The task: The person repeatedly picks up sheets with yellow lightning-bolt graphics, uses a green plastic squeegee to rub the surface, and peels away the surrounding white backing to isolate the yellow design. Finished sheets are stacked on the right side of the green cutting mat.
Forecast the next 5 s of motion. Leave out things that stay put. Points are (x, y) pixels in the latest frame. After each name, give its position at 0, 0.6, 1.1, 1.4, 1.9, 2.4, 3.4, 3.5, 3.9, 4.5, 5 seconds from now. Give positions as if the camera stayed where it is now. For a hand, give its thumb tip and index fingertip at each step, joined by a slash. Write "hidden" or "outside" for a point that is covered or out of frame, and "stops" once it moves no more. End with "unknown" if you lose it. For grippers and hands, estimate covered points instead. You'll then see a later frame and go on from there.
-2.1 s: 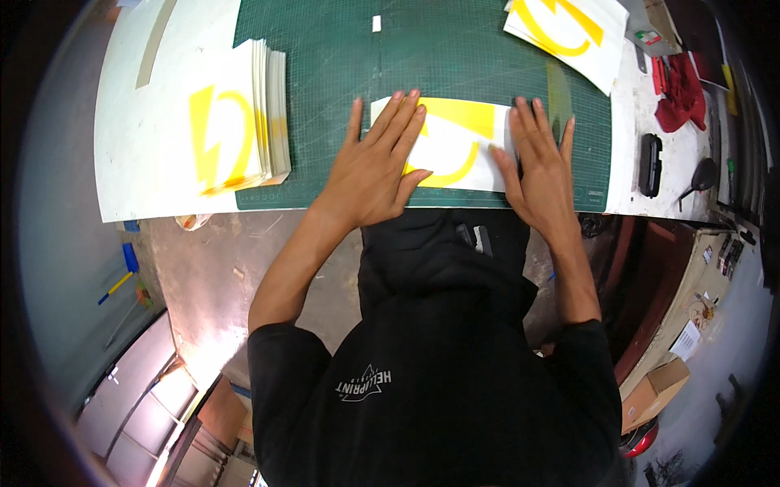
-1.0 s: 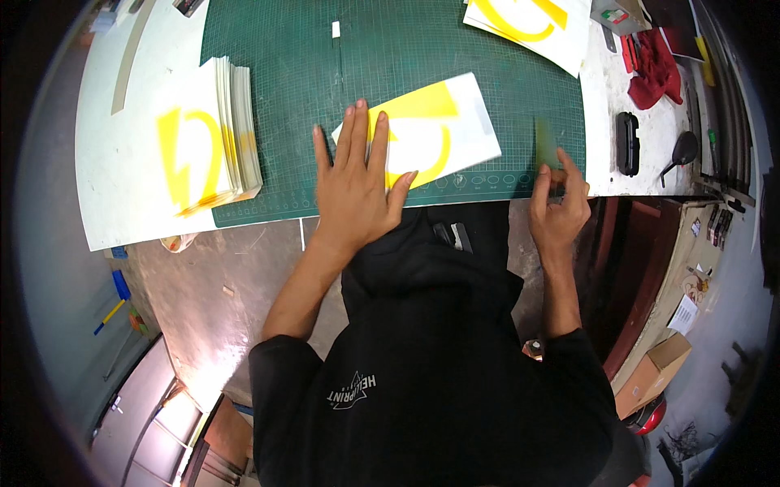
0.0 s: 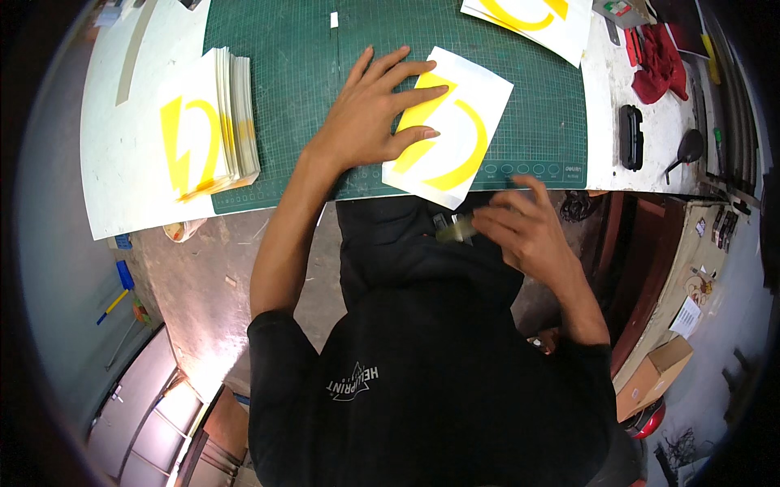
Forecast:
white paper bag with yellow lightning bolt: (447, 127) (427, 101) (427, 93) (427, 99) (158, 108) (191, 126) stops
white paper bag with yellow lightning bolt: (530, 15) (530, 15) (530, 15) (530, 15) outside (514, 13) (415, 144) (413, 140) (406, 133) (408, 131) (404, 83)
translucent green plastic squeegee: (461, 228) (448, 165) (515, 132) (539, 127) (574, 127) stops
left hand: (433, 131)/(440, 91) (422, 129)/(414, 78) (423, 173)/(415, 76) (447, 173)/(449, 130) (159, 171)/(156, 155) (248, 197)/(233, 174) (323, 130)/(346, 135) (349, 142)/(356, 138) (331, 135)/(297, 111) (339, 144)/(371, 105) (376, 138)/(345, 77)
right hand: (497, 226)/(478, 217) (479, 179)/(462, 166) (526, 147)/(530, 126) (539, 118)/(553, 98) (535, 46)/(532, 32) (544, 69)/(543, 69) (501, 143)/(506, 128) (503, 145)/(506, 131) (485, 125)/(466, 110) (482, 106)/(459, 94) (457, 125)/(460, 100)

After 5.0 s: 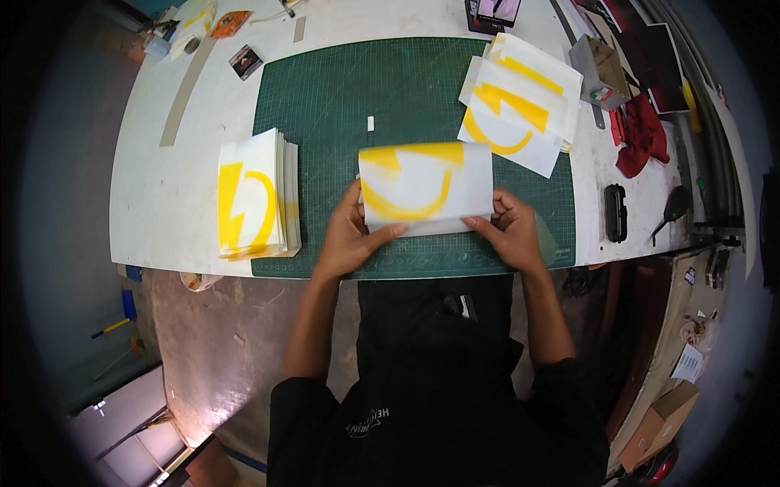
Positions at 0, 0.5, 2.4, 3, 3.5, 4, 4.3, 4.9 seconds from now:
white paper bag with yellow lightning bolt: (427, 186) (427, 180) (439, 209) (435, 198) (437, 205) (432, 205) (432, 213) (429, 215)
left hand: (402, 229)/(378, 174) (421, 236)/(429, 214) (436, 255)/(432, 225) (443, 251)/(414, 168) (437, 256)/(414, 154) (399, 238)/(408, 222) (406, 262)/(413, 238) (408, 267)/(409, 243)
right hand: (466, 220)/(470, 198) (479, 216)/(489, 194) (521, 166)/(531, 148) (434, 200)/(433, 162) (490, 209)/(498, 175) (468, 237)/(461, 222) (457, 265)/(454, 242) (456, 266)/(454, 243)

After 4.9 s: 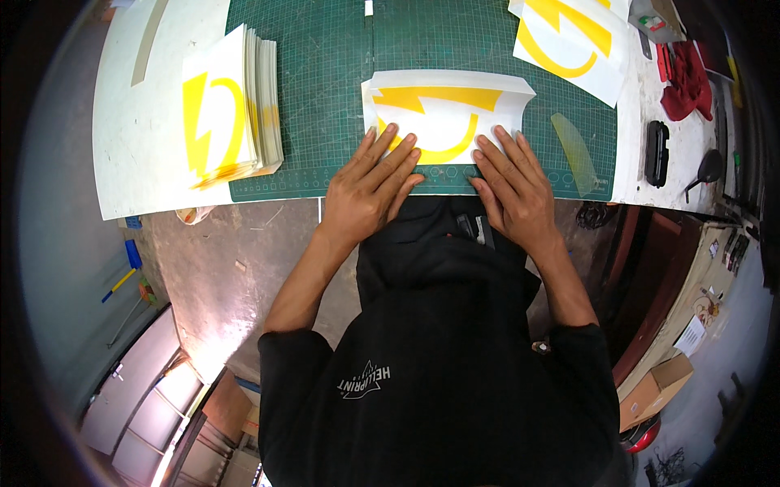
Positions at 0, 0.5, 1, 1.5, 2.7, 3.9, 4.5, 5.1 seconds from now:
white paper bag with yellow lightning bolt: (445, 118) (444, 119) (444, 119) (443, 118) (447, 118) (470, 130) (451, 103) (448, 98)
translucent green plastic squeegee: (574, 153) (574, 153) (574, 153) (574, 153) (406, 92) hidden (470, 222) (458, 154)
left hand: (416, 181)/(418, 152) (400, 185)/(405, 155) (402, 174)/(400, 153) (421, 152)/(417, 94) (428, 157)/(395, 81) (445, 62)/(479, 73) (436, 125)/(442, 79) (441, 145)/(444, 85)
right hand: (474, 183)/(474, 155) (480, 180)/(476, 152) (490, 177)/(493, 155) (476, 126)/(471, 92) (415, 116)/(415, 93) (472, 136)/(461, 119) (491, 234)/(483, 224) (486, 159)/(468, 138)

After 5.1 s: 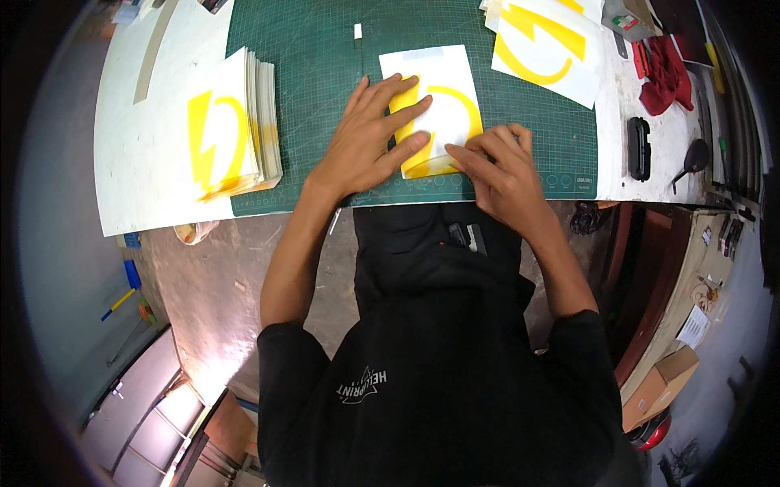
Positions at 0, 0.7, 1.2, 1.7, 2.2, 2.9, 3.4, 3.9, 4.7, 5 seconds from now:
white paper bag with yellow lightning bolt: (433, 112) (425, 99) (216, 114) (222, 123) stops
white paper bag with yellow lightning bolt: (545, 45) (545, 45) (540, 51) (537, 54) (494, 133) (451, 146) (443, 86) (433, 88) (431, 107) (429, 109)
translucent green plastic squeegee: (442, 162) (510, 154) (551, 151) stops
left hand: (429, 156)/(428, 101) (436, 166)/(439, 144) (206, 180)/(209, 167) (391, 143)/(372, 105) (390, 115)/(396, 109) (371, 155)/(398, 126) (410, 125)/(387, 87) (421, 154)/(430, 132) (403, 195)/(402, 159) (401, 187)/(401, 161)
right hand: (471, 167)/(452, 148) (550, 113)/(559, 84) (563, 82)/(598, 79) (583, 107)/(584, 102) (573, 158)/(573, 157) (530, 124)/(491, 114) (486, 120)/(491, 103) (496, 148)/(512, 120) (461, 194)/(462, 161) (515, 117)/(520, 81)

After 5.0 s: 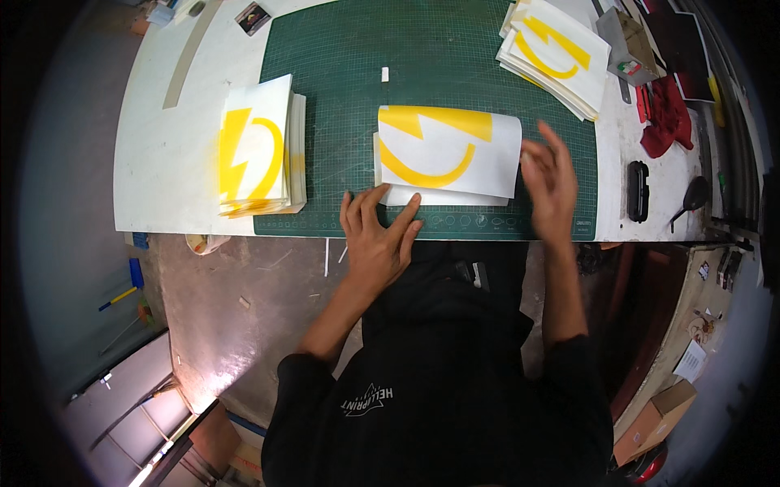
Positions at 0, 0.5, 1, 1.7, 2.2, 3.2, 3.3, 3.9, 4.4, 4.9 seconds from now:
left hand: (416, 223)/(418, 199) (379, 206)/(373, 198) (412, 185)/(414, 161) (422, 192)/(417, 142) (420, 207)/(412, 94) (403, 178)/(412, 157) (411, 196)/(419, 179) (416, 219)/(422, 196) (403, 225)/(406, 201) (420, 202)/(406, 189)
right hand: (524, 165)/(530, 130) (503, 96)/(495, 82) (507, 89)/(501, 78) (510, 85)/(511, 75) (418, 133)/(408, 97) (486, 185)/(473, 164) (484, 195)/(470, 177) (471, 223)/(470, 202) (459, 222)/(457, 200) (487, 200)/(490, 181)

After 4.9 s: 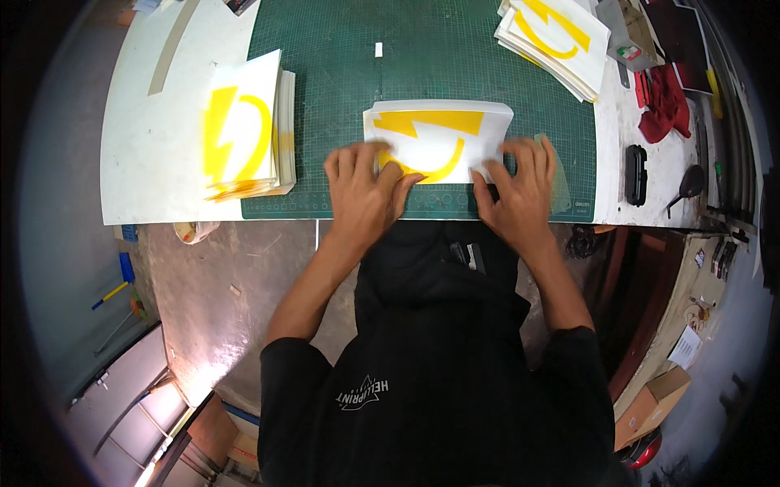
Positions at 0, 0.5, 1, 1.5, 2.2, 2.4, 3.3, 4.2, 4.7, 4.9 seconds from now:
white paper bag with yellow lightning bolt: (438, 142) (436, 142) (439, 142) (446, 149) (444, 148) (439, 148) (457, 132) (457, 136) (457, 131) (460, 128)
translucent green plastic squeegee: (557, 175) (557, 175) (549, 162) (479, 186) (457, 139) (477, 120) (451, 130) (467, 197) (508, 171) (558, 169)
left hand: (414, 181)/(399, 167) (417, 173)/(406, 117) (423, 173)/(405, 119) (428, 178)/(405, 123) (428, 179)/(404, 123) (425, 178)/(400, 123) (424, 106)/(435, 86) (445, 158)/(443, 117) (442, 203)/(443, 116) (456, 203)/(462, 130)
right hand: (483, 178)/(487, 159) (466, 147)/(460, 107) (531, 162)/(558, 144) (473, 192)/(474, 177) (460, 163)/(464, 140) (477, 136)/(481, 125) (482, 138)/(468, 123) (487, 218)/(478, 210) (520, 183)/(519, 164) (568, 179)/(579, 159)

